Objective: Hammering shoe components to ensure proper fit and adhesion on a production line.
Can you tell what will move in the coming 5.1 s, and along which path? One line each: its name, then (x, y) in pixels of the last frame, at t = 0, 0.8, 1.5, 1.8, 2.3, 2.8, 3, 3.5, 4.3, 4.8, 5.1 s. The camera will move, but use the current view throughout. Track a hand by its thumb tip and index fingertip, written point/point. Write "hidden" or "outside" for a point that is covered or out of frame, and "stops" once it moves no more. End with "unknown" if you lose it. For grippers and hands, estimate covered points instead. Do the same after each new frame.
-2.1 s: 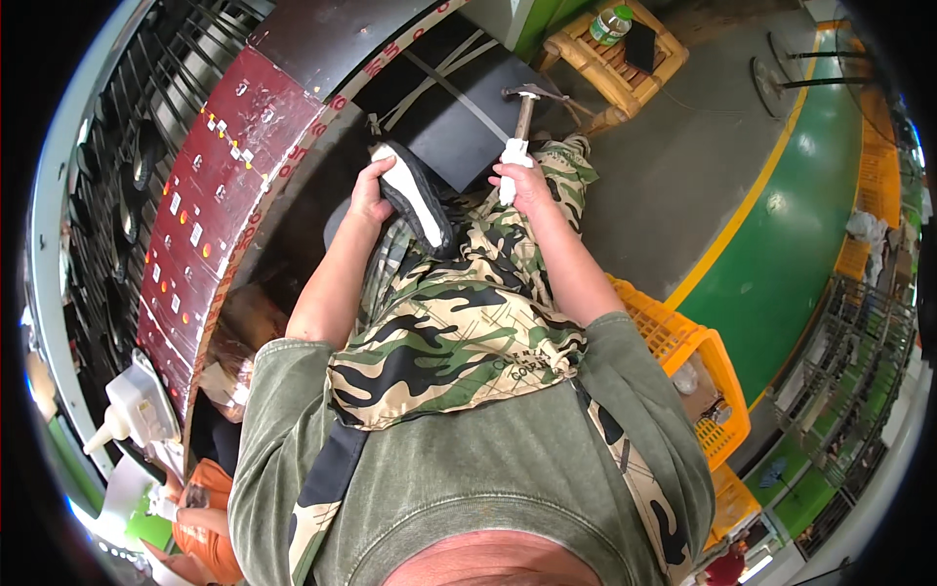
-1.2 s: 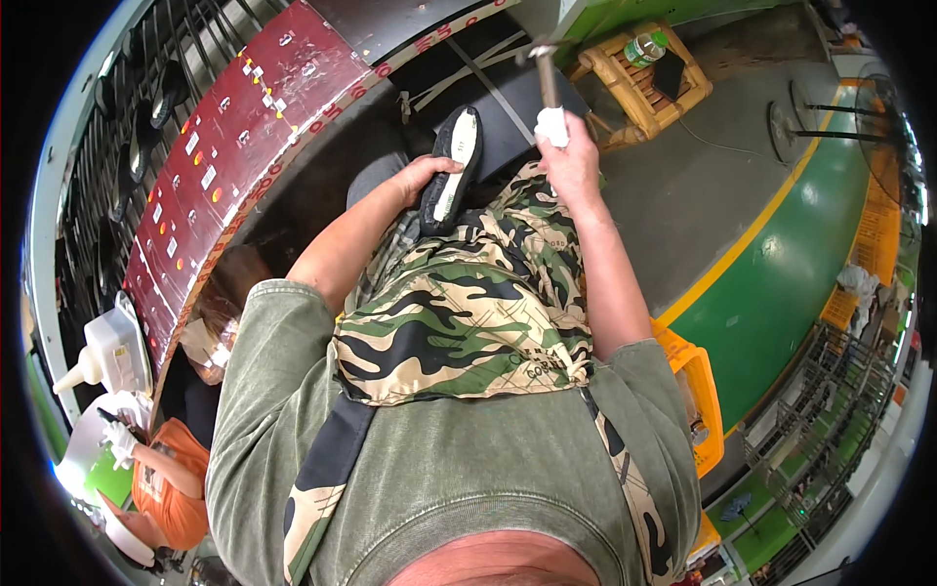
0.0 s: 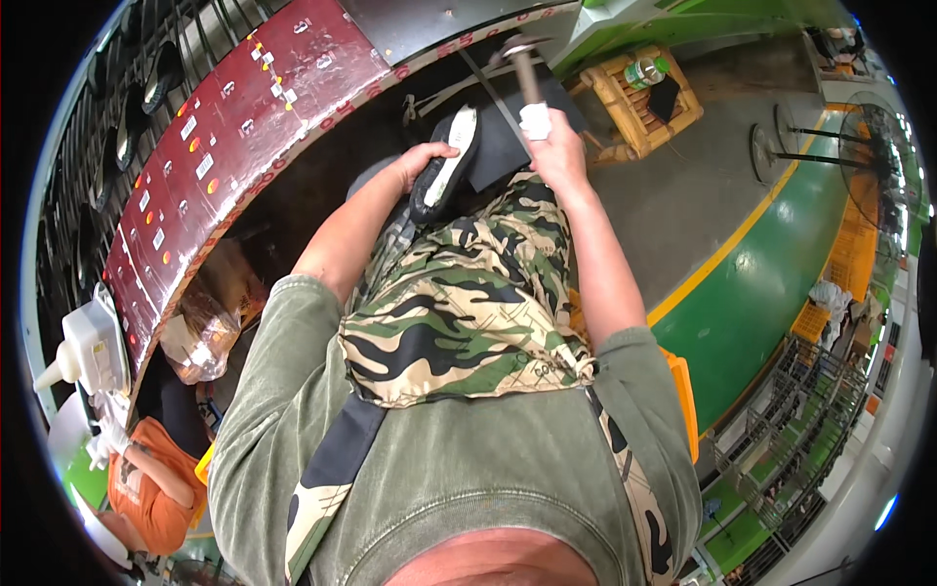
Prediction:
claw hammer with white-wrapped handle: (531, 100) (566, 85) (549, 116) (552, 111) (511, 126) (536, 132) (548, 145) (510, 161) (510, 139) (567, 120) (530, 137)
black shoe with white insole: (445, 164) (446, 169) (451, 168) (448, 169) (444, 172) (439, 151) (448, 132) (424, 127) (443, 157) (450, 148) (454, 144)
left hand: (454, 154)/(461, 165) (459, 157)/(463, 167) (461, 160)/(466, 170) (459, 161)/(463, 170) (453, 162)/(458, 170) (442, 132)/(455, 144) (426, 107)/(434, 102) (415, 135)/(412, 128) (427, 193)/(425, 187) (435, 180)/(431, 177) (442, 176)/(440, 173)
right hand: (525, 128)/(537, 116) (538, 120)/(547, 112) (520, 142)/(538, 129) (528, 136)/(542, 125) (505, 158)/(515, 149) (521, 161)/(529, 156) (530, 175)/(539, 167) (514, 196)/(521, 178) (519, 172)/(531, 161) (542, 154)/(557, 138) (522, 166)/(535, 154)

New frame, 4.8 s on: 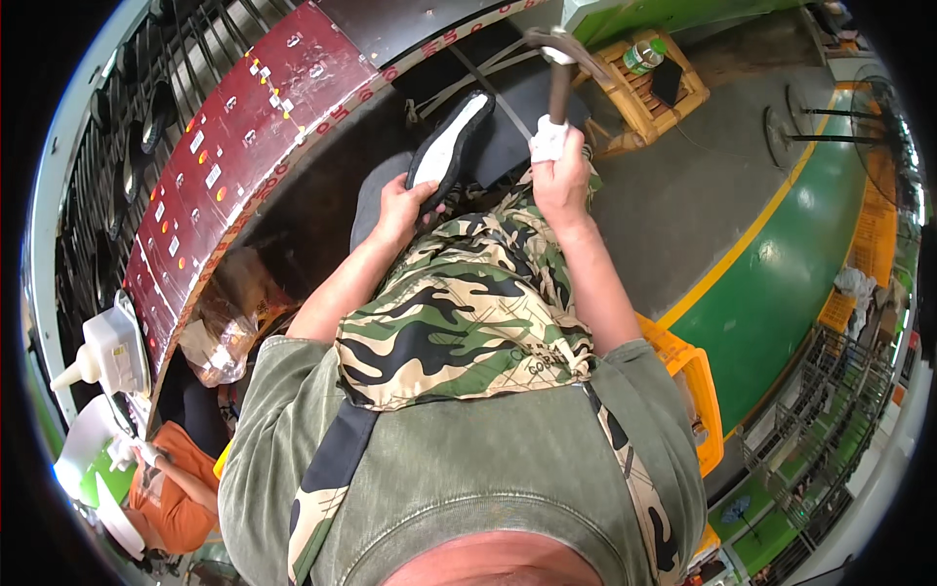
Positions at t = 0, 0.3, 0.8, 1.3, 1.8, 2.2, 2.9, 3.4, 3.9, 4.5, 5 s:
claw hammer with white-wrapped handle: (556, 105) (523, 127) (521, 132) (510, 144) (556, 129) (535, 140) (548, 148) (543, 158) (563, 135) (551, 135) (567, 167)
black shoe with white insole: (448, 146) (452, 142) (459, 138) (464, 132) (465, 122) (467, 133) (241, 25) (220, 30) stops
dark board tied with straps: (490, 97) (490, 97) (490, 97) (490, 97) (490, 97) (490, 97) (490, 97) (490, 97) (490, 97) (484, 100) (497, 120)
left hand: (435, 178)/(432, 176) (441, 174)/(441, 172) (448, 169)/(443, 164) (453, 159)/(449, 155) (454, 152)/(450, 149) (453, 166)/(449, 162) (235, 53)/(246, 50) (221, 38)/(213, 51) (431, 138)/(420, 120) (423, 102)/(421, 101) (442, 128)/(438, 129)
right hand: (536, 142)/(549, 125) (518, 156)/(530, 143) (520, 163)/(533, 151) (515, 171)/(527, 165) (528, 155)/(542, 142) (527, 166)/(535, 157) (530, 177)/(538, 175) (528, 185)/(538, 182) (539, 151)/(547, 144) (527, 151)/(534, 139) (542, 180)/(551, 171)

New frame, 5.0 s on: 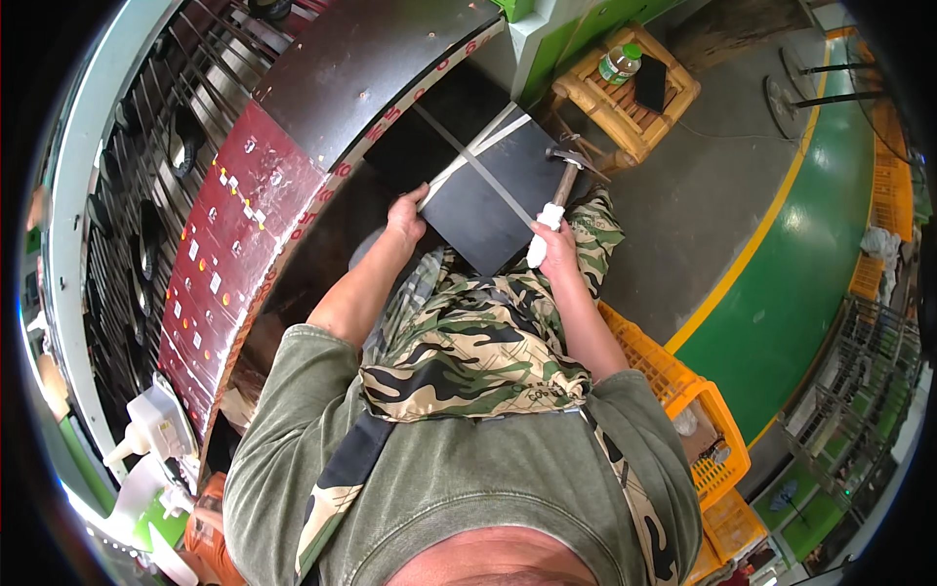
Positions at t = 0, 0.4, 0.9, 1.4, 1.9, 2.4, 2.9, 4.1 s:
claw hammer with white-wrapped handle: (558, 202) (546, 196) (541, 183) (545, 189) (558, 231) (566, 232) (552, 210) (537, 187)
dark board tied with straps: (476, 168) (477, 165) (466, 150) stops
left hand: (427, 182)/(425, 181) (416, 167)/(411, 173) (455, 209)/(430, 165) (496, 251)/(485, 190) (496, 244)/(484, 183) (483, 240)/(470, 176) (484, 236)/(473, 173) (507, 221)/(511, 179)
right hand: (534, 222)/(542, 208) (522, 216)/(533, 199) (515, 199)/(527, 183) (519, 205)/(531, 190) (542, 228)/(541, 231) (548, 221)/(548, 225) (525, 212)/(527, 212) (543, 172)/(534, 166)

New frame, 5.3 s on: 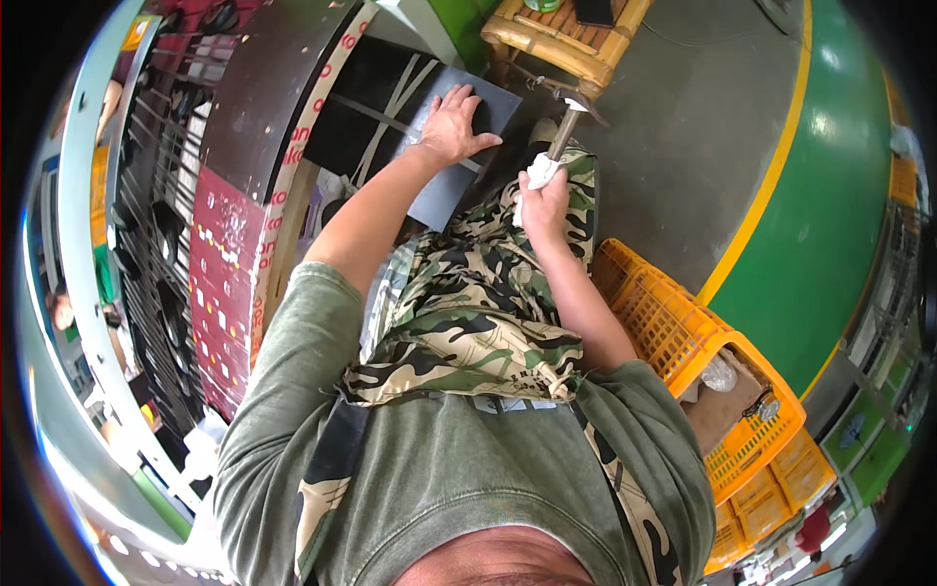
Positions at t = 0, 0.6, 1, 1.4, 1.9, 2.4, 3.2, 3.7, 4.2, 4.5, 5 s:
claw hammer with white-wrapped handle: (553, 154) (527, 162) (495, 163) (531, 187) (472, 171) (465, 168) (469, 182) (461, 159) (475, 159) (490, 209) (453, 212)
black shoe with white insole: (187, 100) (187, 100) (187, 100) (187, 100) (187, 100) (187, 100) (187, 106) (242, 229) (390, 266) (385, 236) (411, 228)
left hand: (493, 141)/(477, 96) (441, 223)/(448, 173) (445, 212)/(450, 162) (442, 204)/(447, 156) (442, 208)/(451, 166) (395, 252)/(382, 223) (201, 98)/(203, 97) (266, 293)/(268, 247) (352, 314)/(361, 285) (330, 232)/(341, 226) (414, 215)/(429, 215)
right hand: (522, 172)/(536, 166) (504, 168)/(516, 163) (484, 185)/(494, 177) (514, 202)/(523, 197) (464, 203)/(469, 186) (460, 197)/(471, 184) (468, 213)/(472, 194) (447, 183)/(454, 178) (470, 177)/(460, 169) (479, 233)/(471, 215) (453, 246)/(452, 225)

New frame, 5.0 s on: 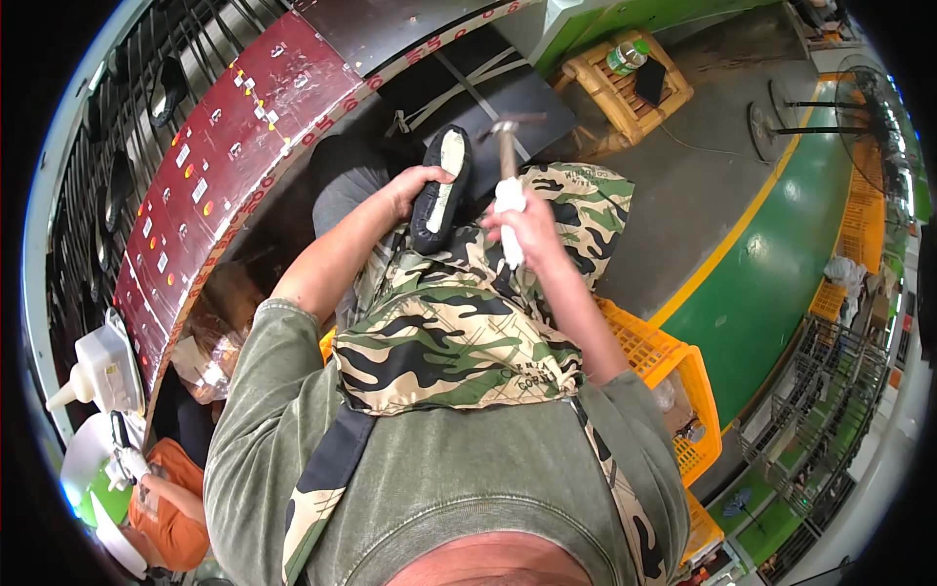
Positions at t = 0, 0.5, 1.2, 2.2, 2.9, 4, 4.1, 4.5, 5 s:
claw hammer with white-wrapped handle: (508, 185) (506, 126) (489, 139) (492, 156) (500, 145) (507, 168) (509, 161) (516, 152) (519, 156)
black shoe with white insole: (441, 188) (440, 189) (444, 193) (447, 188) (446, 189) (450, 169) (451, 166) stops
left hand: (449, 177)/(456, 185) (447, 183)/(451, 182) (452, 182)/(455, 182) (456, 184)/(459, 185) (455, 175)/(458, 183) (415, 205)/(413, 197) (430, 214)/(428, 207) (453, 220)/(445, 210) (453, 208)/(444, 202)
right hand: (497, 213)/(498, 196) (493, 150)/(505, 143) (489, 159)/(499, 153) (493, 172)/(504, 163) (490, 180)/(501, 172) (502, 199)/(516, 191) (504, 195)/(519, 183) (513, 178)/(526, 166) (516, 184)/(527, 168)

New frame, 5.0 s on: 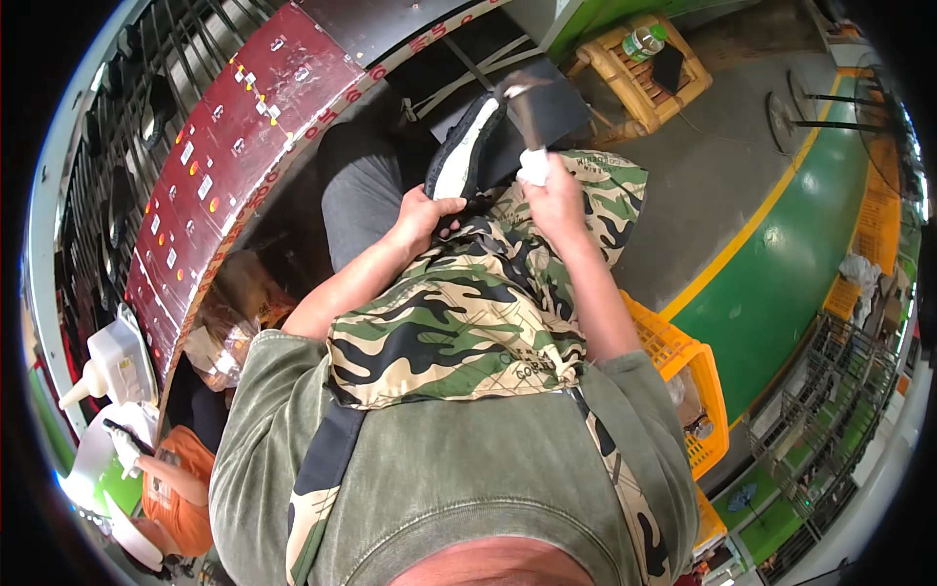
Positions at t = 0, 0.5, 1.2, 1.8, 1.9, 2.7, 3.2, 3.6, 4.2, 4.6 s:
claw hammer with white-wrapped handle: (530, 144) (557, 142) (520, 158) (538, 157) (543, 149) (532, 158) (529, 163) (517, 164) (571, 161) (549, 152)
black shoe with white insole: (464, 152) (467, 151) (459, 141) (470, 143) (458, 151) (215, 29) stops
black shoe with white insole: hidden hidden hidden hidden outside outside outside outside (386, 0) (438, 149)
left hand: (462, 198)/(454, 191) (466, 200)/(457, 190) (465, 189)/(454, 180) (470, 191)/(457, 181) (459, 199)/(450, 189) (220, 27)/(225, 35) outside outside (302, 94)/(341, 56) (380, 182)/(393, 161)
right hand: (527, 173)/(539, 156) (525, 169)/(544, 154) (508, 186)/(524, 169) (522, 182)/(533, 170) (527, 177)/(534, 167) (518, 178)/(525, 174) (513, 184)/(521, 178) (504, 188)/(513, 179) (542, 175)/(554, 172) (519, 173)/(534, 167)

